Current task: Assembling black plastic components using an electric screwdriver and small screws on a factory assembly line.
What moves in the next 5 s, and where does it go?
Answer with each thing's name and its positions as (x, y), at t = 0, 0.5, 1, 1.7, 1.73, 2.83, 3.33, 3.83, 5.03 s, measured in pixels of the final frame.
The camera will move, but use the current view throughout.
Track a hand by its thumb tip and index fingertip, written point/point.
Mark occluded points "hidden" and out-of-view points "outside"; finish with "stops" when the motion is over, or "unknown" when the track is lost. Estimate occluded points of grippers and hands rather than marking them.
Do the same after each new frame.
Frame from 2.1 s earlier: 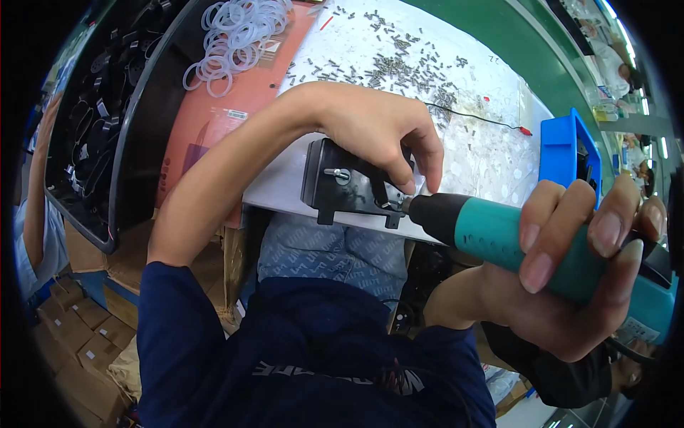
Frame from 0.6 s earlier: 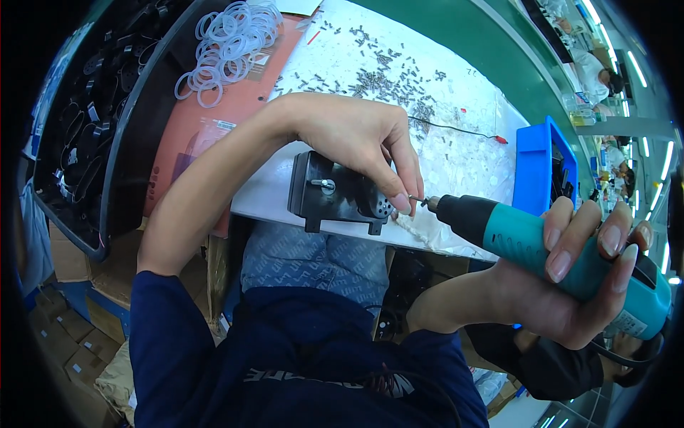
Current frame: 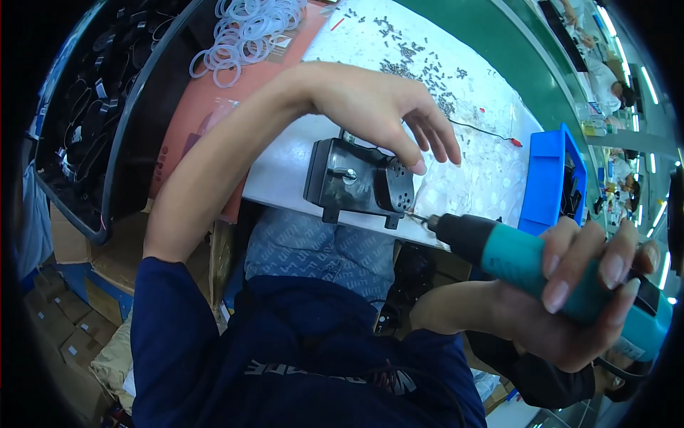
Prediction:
teal electric screwdriver: (545, 271) (526, 247) (528, 240) (522, 246) (523, 249) (603, 152) (576, 151) (575, 147) (575, 176)
small screw: hidden hidden hidden hidden hidden hidden (445, 88) (439, 85) (471, 147)
left hand: (419, 171)/(455, 157) (407, 187)/(436, 188) (407, 185)/(435, 189) (407, 187)/(434, 192) (406, 186)/(433, 192) (409, 64)/(408, 58) (441, 67)/(438, 79) (444, 71)/(434, 94) (425, 108)/(432, 89)
right hand: (629, 316)/(649, 251) (603, 267)/(619, 193) (597, 264)/(616, 188) (565, 242)/(587, 191) (562, 238)/(584, 192) (627, 133)/(630, 115) (617, 147)/(614, 124) (614, 140)/(610, 124) (626, 177)/(622, 138)

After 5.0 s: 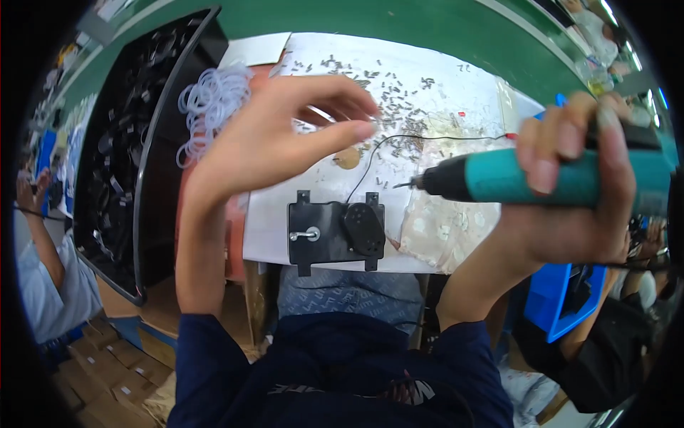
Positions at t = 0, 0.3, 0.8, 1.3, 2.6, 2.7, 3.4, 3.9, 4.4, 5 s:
teal electric screwdriver: (545, 177) (547, 159) (527, 137) (518, 126) (581, 288) (579, 298) (570, 290) (564, 191) hidden hidden
black plastic housing with crank: (336, 232) (345, 230) (340, 229) (344, 227) (415, 10) outside hidden hidden hidden hidden
left hand: (369, 148)/(378, 122) (337, 272)/(366, 223) (321, 266)/(368, 228) (326, 261)/(371, 225) (373, 28)/outside unknown
right hand: (621, 153)/(600, 97) (542, 97)/(524, 73) (509, 106)/(506, 83) (473, 103)/(469, 80) (611, 300)/(613, 279) (607, 308)/(609, 287) (609, 290)/(608, 272) (568, 147)/(568, 145) unknown

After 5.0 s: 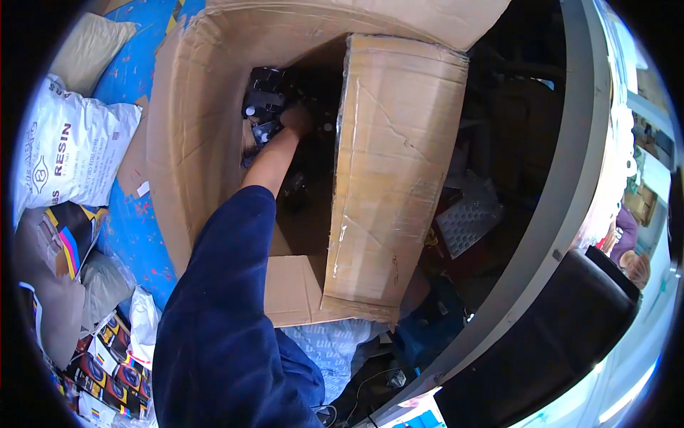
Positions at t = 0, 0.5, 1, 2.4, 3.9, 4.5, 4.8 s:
bunch of wired black housings: hidden hidden (269, 126) outside outside outside outside
black plastic housing with crank: hidden hidden hidden hidden (450, 406) (446, 402) (460, 420)
left hand: (308, 115)/(301, 107) (292, 116)/(288, 116) (279, 111)/(274, 113) outside outside/(439, 425) (442, 404)/(458, 390) (453, 410)/(472, 422)

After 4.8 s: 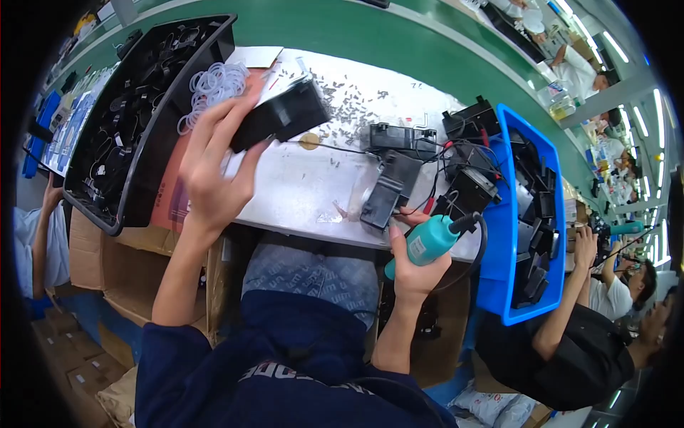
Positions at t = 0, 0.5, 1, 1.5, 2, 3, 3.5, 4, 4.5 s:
teal electric screwdriver: (423, 244) (354, 246) (417, 222) (432, 269) (342, 262) (318, 248) (337, 240) (329, 241) (323, 246)
bunch of wired black housings: (438, 166) (406, 157) (418, 152) (417, 163) stops
black plastic housing with crank: (282, 116) (282, 182) (300, 176) (300, 176) (302, 178) (297, 177) (304, 176) (300, 177) (298, 176)
translucent rubber ring: hidden hidden hidden (219, 140) (279, 172) (281, 183) (286, 183) (286, 183) hidden
left hand: (258, 144)/(254, 102) (260, 221)/(275, 200) (265, 208)/(266, 175) (215, 140)/(216, 130) (268, 166)/(274, 154) (292, 216)/(301, 187) (169, 153)/(163, 121) (145, 84)/(136, 81) (277, 208)/(262, 172)
right hand: (390, 230)/(410, 213) (338, 234)/(354, 205) (397, 220)/(415, 192) (404, 243)/(433, 214) (319, 250)/(328, 215) (313, 241)/(316, 195) (325, 238)/(325, 196) (318, 236)/(320, 196) (316, 243)/(315, 196)

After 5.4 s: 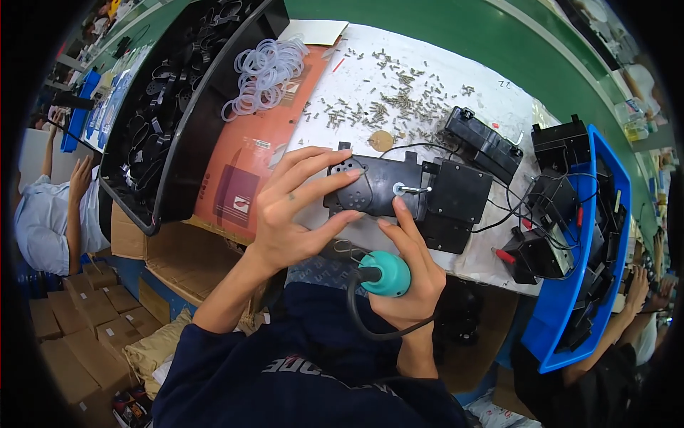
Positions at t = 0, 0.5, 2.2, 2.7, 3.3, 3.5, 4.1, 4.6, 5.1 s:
teal electric screwdriver: (385, 274) (512, 343) (547, 123) (548, 121) (554, 128) (554, 126) (562, 129) (557, 126) (565, 133)
small screw: hidden hidden (428, 117) (427, 117) (426, 117) (421, 124) (423, 126) (419, 128) (418, 111)
left hand: (351, 215)/(356, 174) (395, 103)/(393, 74) (415, 118)/(431, 88) (416, 121)/(434, 85) (417, 132)/(436, 98) (415, 130)/(433, 97) (417, 131)/(435, 101) (418, 135)/(439, 104) (403, 117)/(415, 97)
right hand: (379, 268)/(386, 224) (494, 360)/(555, 295) (620, 114)/(607, 76) (617, 109)/(607, 80) (626, 113)/(610, 90) (611, 102)/(606, 68) (598, 97)/(597, 63) (593, 93)/(592, 60) (612, 110)/(609, 75)

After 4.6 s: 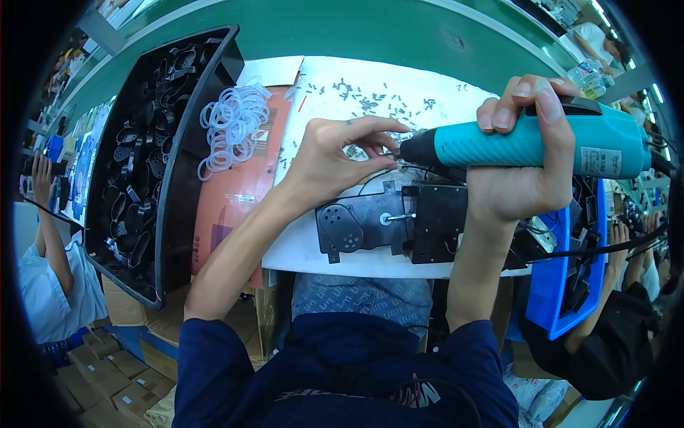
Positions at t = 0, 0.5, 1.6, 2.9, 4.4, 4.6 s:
teal electric screwdriver: (524, 142) (532, 147) (383, 101) (323, 77) (411, 327) (415, 319)
black plastic housing with crank: (361, 223) (361, 223) (361, 224) (364, 223) (342, 252) (342, 252)
black perforated oval cover: (340, 227) (340, 227) (335, 223) (342, 221) (331, 255) (331, 255)
left hand: (391, 161)/(407, 129) (374, 147)/(382, 126) (300, 236)/(331, 219) (303, 239)/(338, 219) (272, 237)/(277, 211) (276, 235)/(281, 214)
right hand: (556, 105)/(552, 70) (574, 117)/(570, 82) (312, 35)/(330, 44) (245, 126)/(270, 88) (574, 418)/(577, 363) (571, 409)/(568, 364)

